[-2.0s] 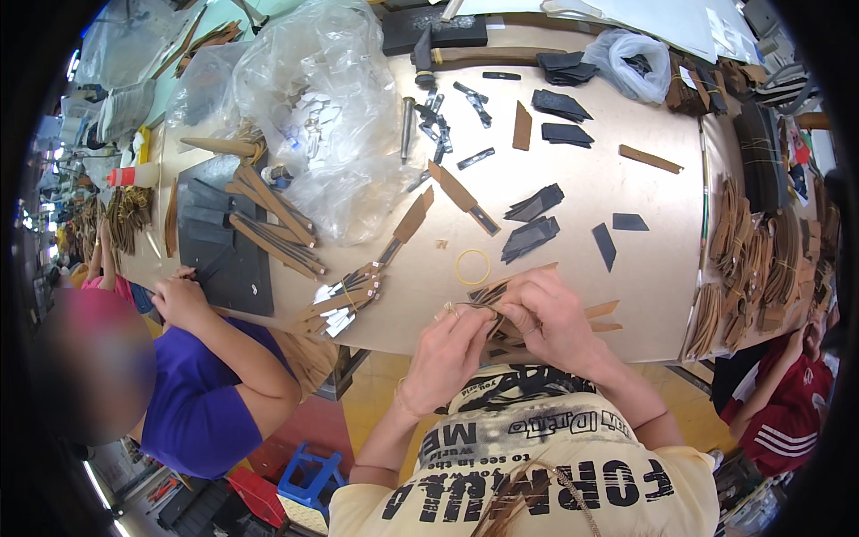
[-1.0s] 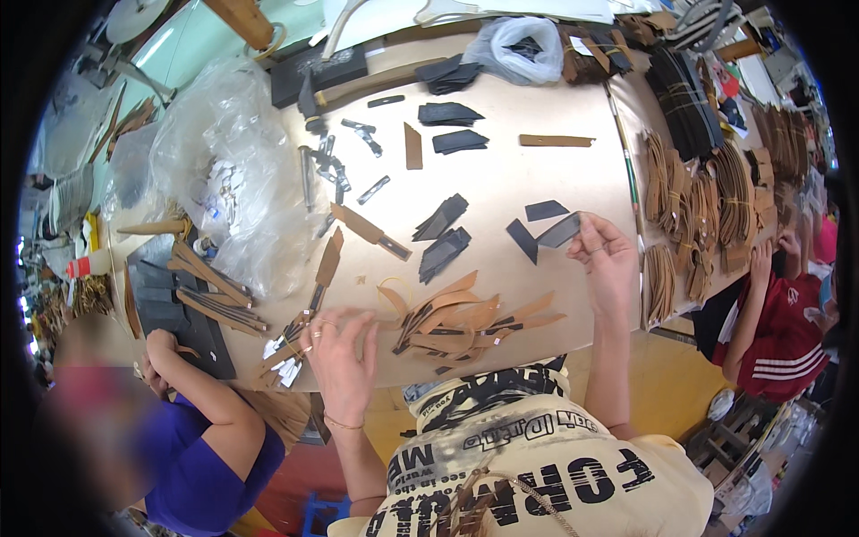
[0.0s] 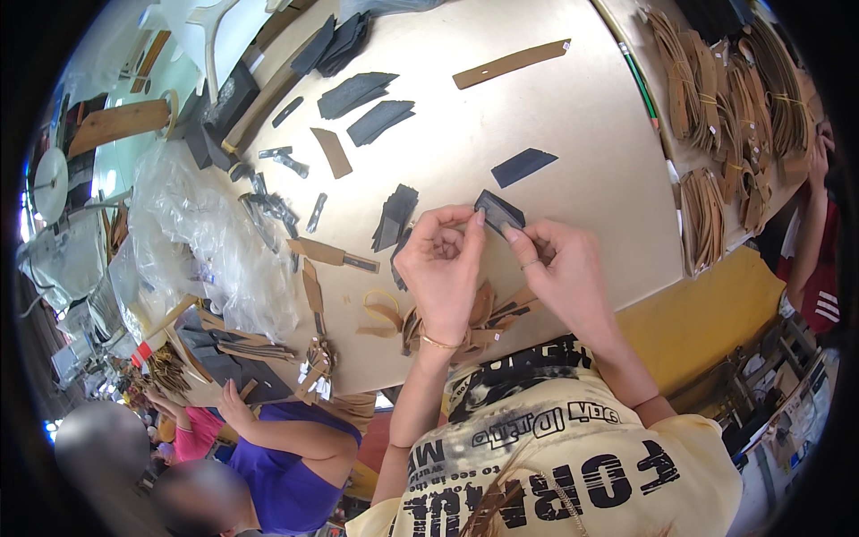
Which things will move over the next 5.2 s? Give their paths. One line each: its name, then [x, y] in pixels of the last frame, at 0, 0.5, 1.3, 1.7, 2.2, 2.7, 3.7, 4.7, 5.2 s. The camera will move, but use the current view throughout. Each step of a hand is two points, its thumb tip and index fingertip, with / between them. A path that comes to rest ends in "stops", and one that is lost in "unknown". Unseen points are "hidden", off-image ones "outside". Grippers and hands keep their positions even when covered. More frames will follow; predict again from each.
angled leather piece, brown with grey back: [499, 215] [501, 216] [503, 216] [503, 217] [505, 217] [505, 216] [356, 326] [211, 352] [214, 355]
left hand: [476, 217]/[470, 215] [477, 216]/[472, 211] [479, 218]/[473, 207] [481, 217]/[476, 201] [487, 227]/[483, 201] [487, 227]/[481, 200] [334, 343]/[311, 288] [226, 360]/[220, 359] [229, 354]/[227, 382]
right hand: [514, 236]/[523, 250] [516, 228]/[530, 244] [526, 238]/[532, 246] [528, 238]/[532, 244] [533, 245]/[540, 248] [538, 244]/[546, 235] [383, 326]/[365, 351] [363, 177]/[350, 175] [372, 170]/[370, 159]

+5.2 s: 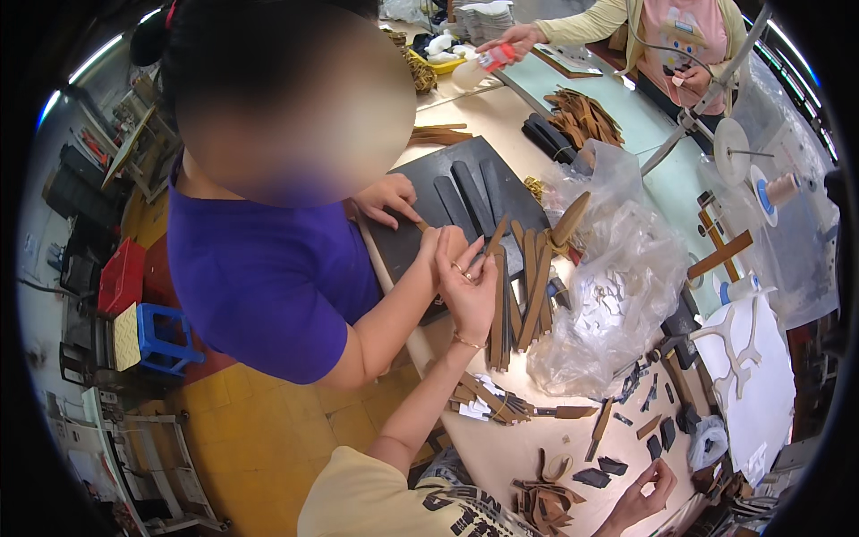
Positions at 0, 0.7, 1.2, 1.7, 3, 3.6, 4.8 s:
angled leather piece, brown with grey back: [497, 236] [505, 244] [497, 244] [492, 243] [622, 412] [615, 410] [612, 476]
black angled piece: hidden hidden hidden hidden [640, 414] [634, 410] [635, 529]
left hand: [492, 259]/[444, 227] [494, 266]/[492, 253] [495, 262]/[496, 255] [487, 260]/[487, 255] [585, 423]/[595, 383] [573, 424]/[577, 377] [599, 471]/[614, 446]
right hand: [656, 466]/[658, 464] [650, 470]/[654, 466] [650, 471]/[655, 467] [651, 473]/[654, 469] [595, 429]/[605, 421] [589, 431]/[596, 423] outside

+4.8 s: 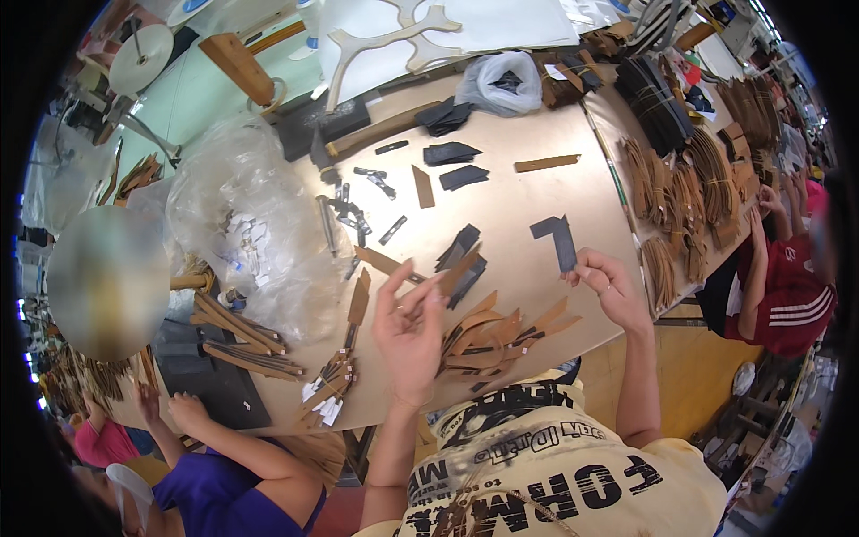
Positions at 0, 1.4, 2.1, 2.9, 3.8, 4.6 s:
angled leather piece, brown with grey back: [458, 271] [546, 279] [464, 281] [472, 273] [447, 265] hidden
black angled piece: [565, 246] [588, 255] [566, 256] stops
brown leather tab with metal clip: [387, 264] [387, 264] [387, 264] [387, 264] [391, 264] [449, 317]
left hand: [436, 295]/[412, 265] [531, 306]/[541, 289] [445, 316]/[452, 302] [377, 332]/[373, 317] [411, 274]/[377, 271] [460, 344]/[458, 333]
right hand: [574, 273]/[568, 282] [588, 282]/[582, 287] [542, 292]/[543, 304] [492, 272]/[484, 267] [462, 269]/[458, 259] [476, 336]/[465, 317]

